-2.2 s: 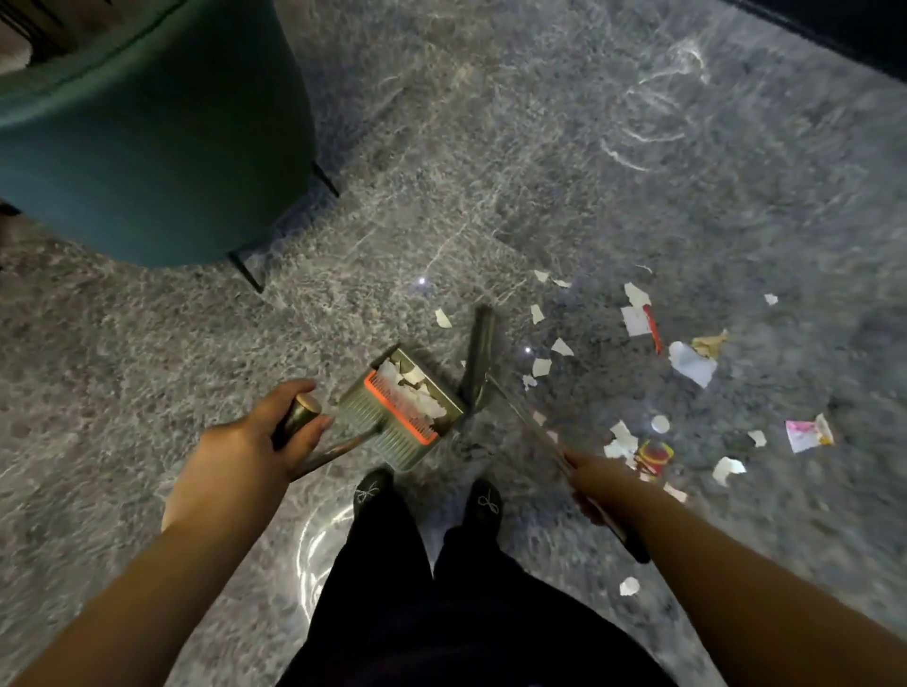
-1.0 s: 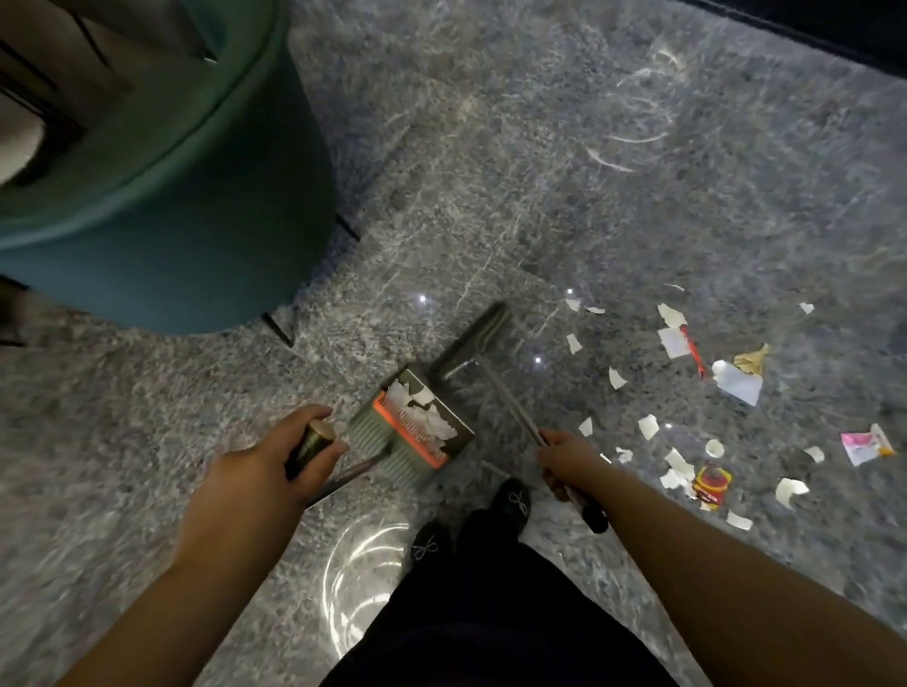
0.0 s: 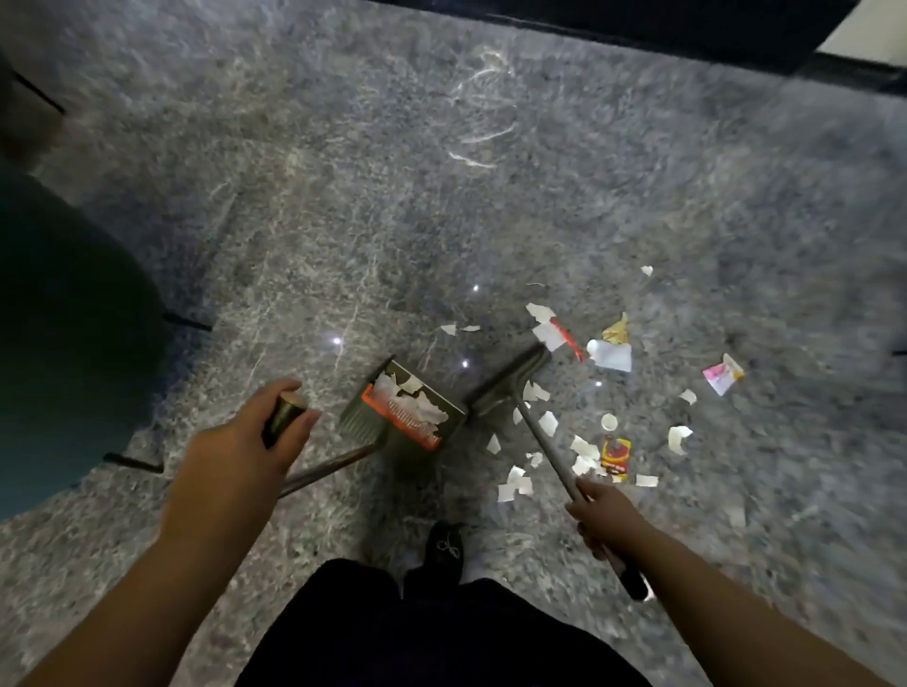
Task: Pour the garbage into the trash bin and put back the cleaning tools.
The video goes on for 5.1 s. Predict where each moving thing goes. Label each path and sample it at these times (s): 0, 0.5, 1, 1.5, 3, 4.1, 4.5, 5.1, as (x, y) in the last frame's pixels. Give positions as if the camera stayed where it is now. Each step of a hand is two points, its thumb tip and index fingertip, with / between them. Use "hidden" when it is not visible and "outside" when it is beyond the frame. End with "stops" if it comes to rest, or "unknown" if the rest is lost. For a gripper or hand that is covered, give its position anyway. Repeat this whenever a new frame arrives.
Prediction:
green long-handled dustpan with orange comb: (402, 411) (390, 316) (325, 225) (397, 171) (524, 42) (610, 81) (667, 65) (712, 36)
broom with metal handle: (513, 390) (490, 290) (427, 248) (482, 234) (570, 161) (662, 197) (704, 150) (709, 162)
left hand: (311, 415)/(298, 385) (301, 297)/(299, 266) (259, 220)/(264, 192) (347, 168)/(350, 149) outside (584, 25)/(592, 22) (626, 28)/(635, 16) (664, 19)/outside
right hand: (571, 508)/(564, 485) (531, 416)/(521, 398) (451, 337)/(444, 333) (516, 306)/(510, 304) (566, 221)/(565, 225) (611, 261)/(616, 258) (694, 217)/(685, 215) (710, 221)/(696, 222)

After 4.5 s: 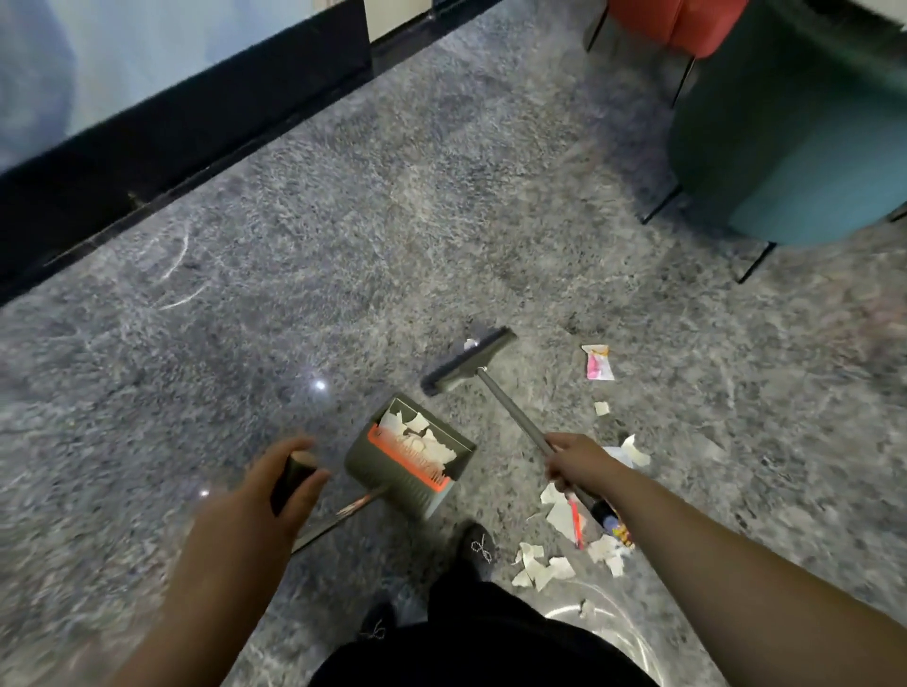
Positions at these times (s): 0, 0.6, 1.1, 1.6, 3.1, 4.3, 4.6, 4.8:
green long-handled dustpan with orange comb: (410, 456) (409, 367) (495, 356) (467, 307) (388, 262) (397, 259) (414, 270) (421, 274)
broom with metal handle: (478, 368) (474, 339) (562, 392) (560, 368) (466, 288) (480, 277) (501, 309) (523, 325)
left hand: (320, 481)/(309, 447) (345, 415)/(327, 376) (425, 354)/(418, 327) (408, 252)/(409, 239) (391, 229)/(391, 221) (390, 225)/(392, 218) (420, 244)/(420, 235) (421, 253)/(424, 244)
right hand: (557, 466)/(537, 451) (545, 407)/(530, 409) (637, 499)/(622, 499) (589, 485)/(576, 479) (498, 359)/(484, 356) (526, 381)/(511, 368) (551, 426)/(536, 419) (563, 440)/(549, 441)

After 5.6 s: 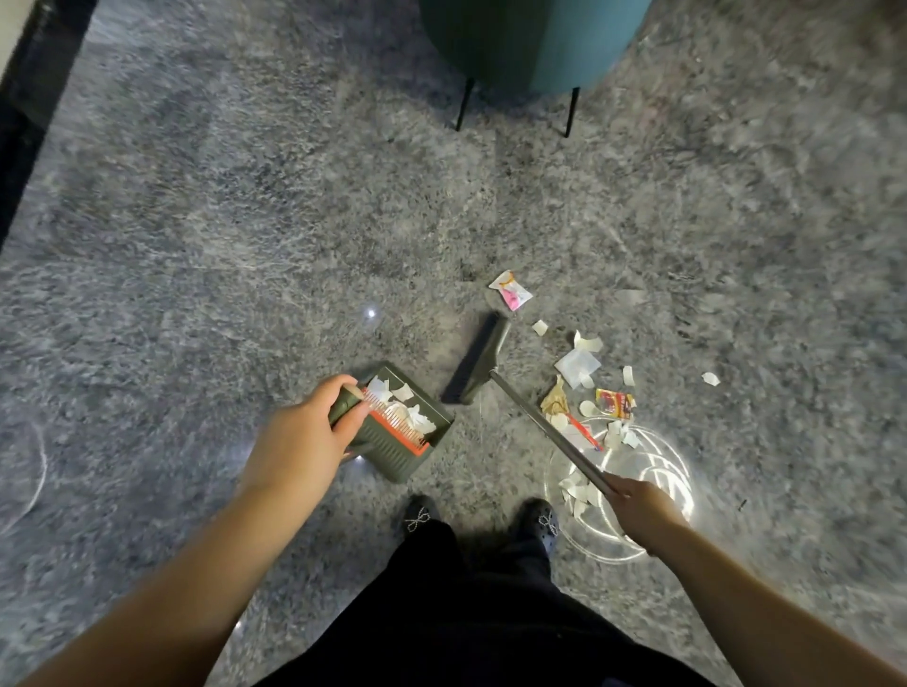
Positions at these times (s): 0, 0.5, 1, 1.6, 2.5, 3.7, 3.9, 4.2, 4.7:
green long-handled dustpan with orange comb: (395, 424) (454, 387) (486, 306) (505, 301) (502, 417) (677, 450) (686, 448) (701, 450) (706, 454)
broom with metal handle: (489, 370) (525, 305) (528, 228) (567, 264) (604, 399) (790, 414) (797, 410) (781, 405) (823, 372)
pink and white wrapper: (510, 290) (510, 290) (510, 290) (548, 310) (617, 403) (710, 415) stops
red and yellow snack wrapper: (614, 404) (614, 404) (614, 404) (624, 406) (647, 411) (716, 423) stops
thin red strip wrapper: (584, 432) (584, 432) (584, 432) (584, 432) (601, 437) (679, 447) stops
crumpled tan wrapper: (554, 399) (554, 399) (554, 399) (554, 399) (566, 414) (665, 422) stops
large white paper piece: (577, 367) (577, 367) (577, 367) (577, 367) (621, 401) (724, 421) stops
left hand: (362, 401)/(358, 390) (400, 348)/(386, 335) (455, 269)/(435, 259) (471, 257)/(457, 251) (473, 361)/(467, 342) (661, 392)/(647, 369) (665, 395)/(650, 370) (682, 399)/(650, 369) (687, 405)/(653, 375)
right hand: (612, 488)/(592, 472) (637, 468)/(621, 438) (615, 298)/(599, 294) (673, 344)/(659, 350) (681, 542)/(661, 524) (829, 581)/(812, 556) (799, 580)/(794, 537) (787, 551)/(788, 523) (815, 549)/(816, 525)

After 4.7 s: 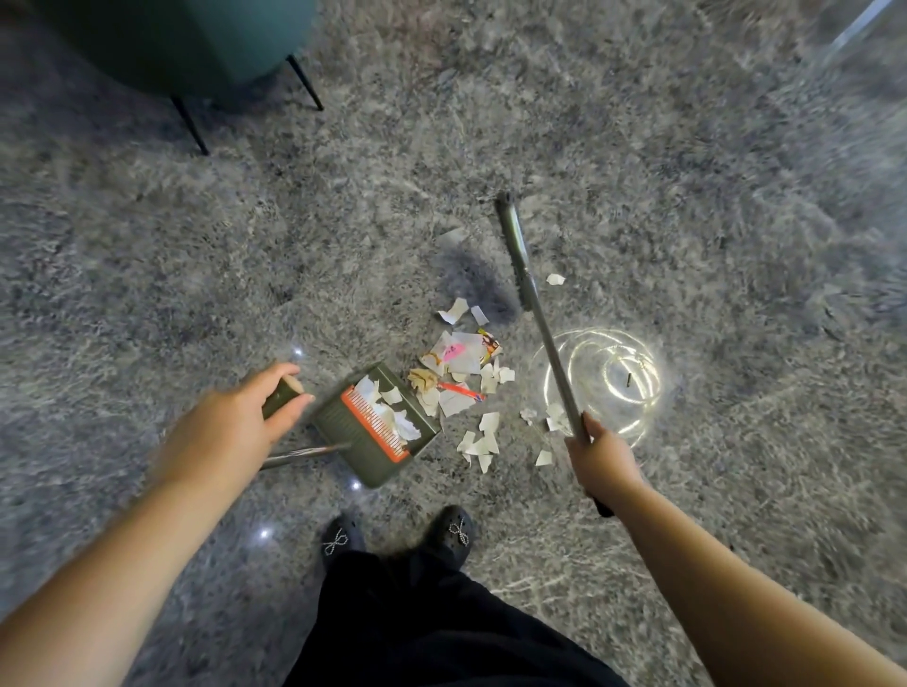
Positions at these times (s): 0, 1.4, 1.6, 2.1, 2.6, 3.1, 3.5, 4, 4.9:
green long-handled dustpan with orange comb: (376, 425) (262, 501) (235, 511) (198, 469) (180, 452) (207, 402) (220, 400) (191, 450) (5, 482)
broom with metal handle: (520, 262) (327, 466) (314, 467) (310, 397) (330, 369) (341, 312) (288, 374) (250, 424) (114, 394)
pink and white wrapper: (453, 351) hidden (284, 440) (279, 373) (279, 373) (284, 321) (243, 370) (215, 426) (62, 443)
red and yellow snack wrapper: (489, 346) (489, 346) (489, 346) (489, 346) (489, 346) (489, 346) hidden hidden (172, 440)
thin red strip wrapper: (459, 391) hidden hidden (313, 443) (300, 435) (311, 410) hidden hidden hidden
crumpled tan wrapper: (422, 380) hidden hidden (276, 412) (255, 398) (276, 370) hidden hidden hidden
large white paper piece: (466, 351) (346, 444) (339, 444) (356, 374) (356, 374) (356, 374) hidden hidden hidden
left hand: (302, 397)/(292, 371) (235, 439)/(240, 407) (178, 465)/(188, 431) (121, 431)/(131, 403) (126, 377)/(125, 368) (187, 337)/(181, 320) (185, 338)/(182, 324) (140, 401)/(142, 383) outside
right hand: (572, 438)/(579, 409) (418, 611)/(408, 614) (403, 629)/(390, 622) (403, 559)/(410, 516) (411, 510)/(414, 479) (417, 397)/(416, 402) (389, 470)/(379, 468) (362, 531)/(353, 534) (259, 476)/(246, 470)

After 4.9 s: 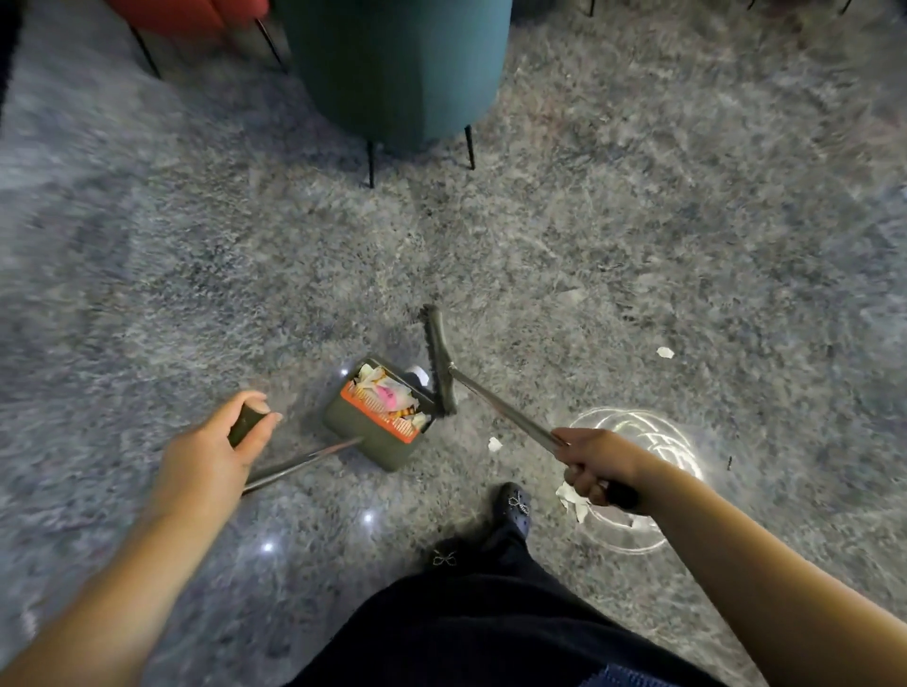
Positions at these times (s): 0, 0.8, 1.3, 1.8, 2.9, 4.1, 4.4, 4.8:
green long-handled dustpan with orange comb: (380, 414) (321, 452) (425, 451) (565, 495) (735, 558) (718, 560) (698, 560) (668, 521)
broom with metal handle: (446, 365) (416, 390) (518, 447) (648, 504) (857, 542) (716, 544) (718, 551) (704, 513)
pink and white wrapper: (387, 395) (321, 438) (429, 429) (567, 478) (750, 550) (713, 546) (703, 545) (669, 508)
red and yellow snack wrapper: (404, 416) (353, 451) (440, 438) (530, 477) (617, 528) hidden hidden hidden
left hand: (272, 418)/(266, 406) (202, 500)/(190, 489) (325, 462)/(315, 447) (485, 467)/(479, 445) (734, 502)/(721, 482) (742, 497)/(725, 477) (677, 491)/(668, 469) (622, 462)/(607, 436)
right hand: (556, 455)/(547, 448) (507, 440)/(506, 442) (596, 551)/(590, 547) (725, 646)/(708, 617) outside/(895, 675) outside/(762, 671) outside/(773, 680) outside/(780, 642)

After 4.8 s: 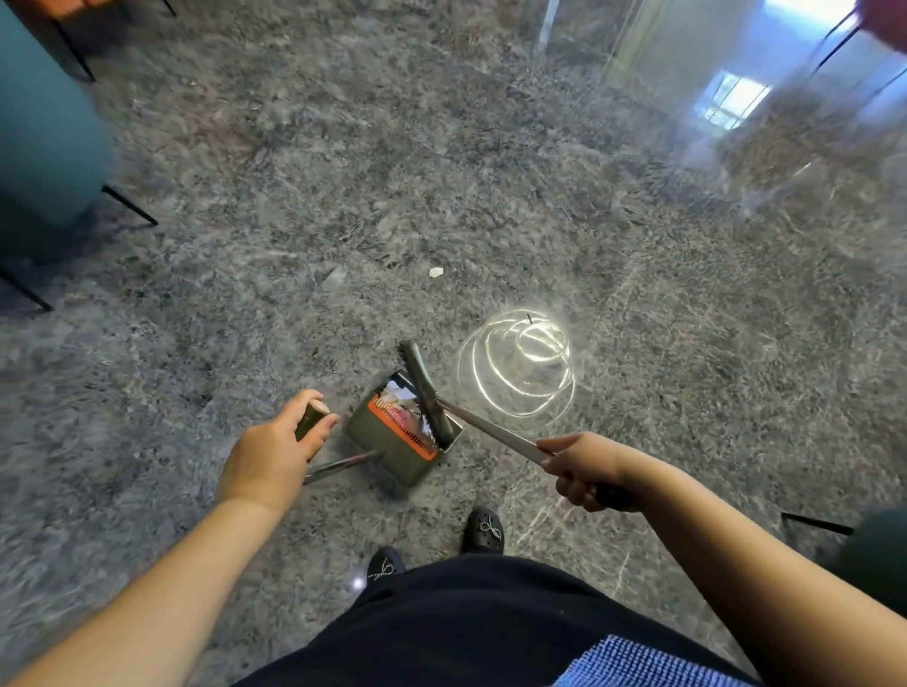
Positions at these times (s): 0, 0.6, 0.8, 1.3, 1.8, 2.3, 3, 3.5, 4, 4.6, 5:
green long-handled dustpan with orange comb: (404, 428) (347, 327) (365, 268) (375, 176) (368, 145) (378, 135) (385, 140) (446, 145) (524, 158) (547, 166) (547, 163)
broom with metal handle: (432, 398) (399, 285) (418, 234) (452, 169) (457, 150) (437, 162) (438, 152) (514, 163) (595, 206) (565, 195) (575, 178)
pink and white wrapper: (402, 416) (345, 316) (360, 259) (374, 168) (368, 137) (378, 128) (388, 132) (450, 137) (528, 151) (553, 160) (553, 156)
left hand: (328, 417)/(317, 401) (272, 320)/(260, 314) (291, 257)/(279, 255) (326, 147)/(318, 147) (351, 103)/(342, 104) (364, 93)/(355, 92) (359, 102)/(354, 100) (426, 111)/(425, 107) (527, 122)/(523, 122) (565, 123)/(559, 124) (549, 119)/(543, 117)
right hand: (549, 466)/(530, 442) (495, 342)/(488, 328) (501, 281)/(494, 273) (514, 212)/(515, 207) (502, 203)/(497, 208) (489, 203)/(487, 204) (502, 200)/(491, 204) (547, 226)/(537, 219) (617, 264)/(606, 263) (606, 253)/(591, 258) (617, 242)/(602, 238)

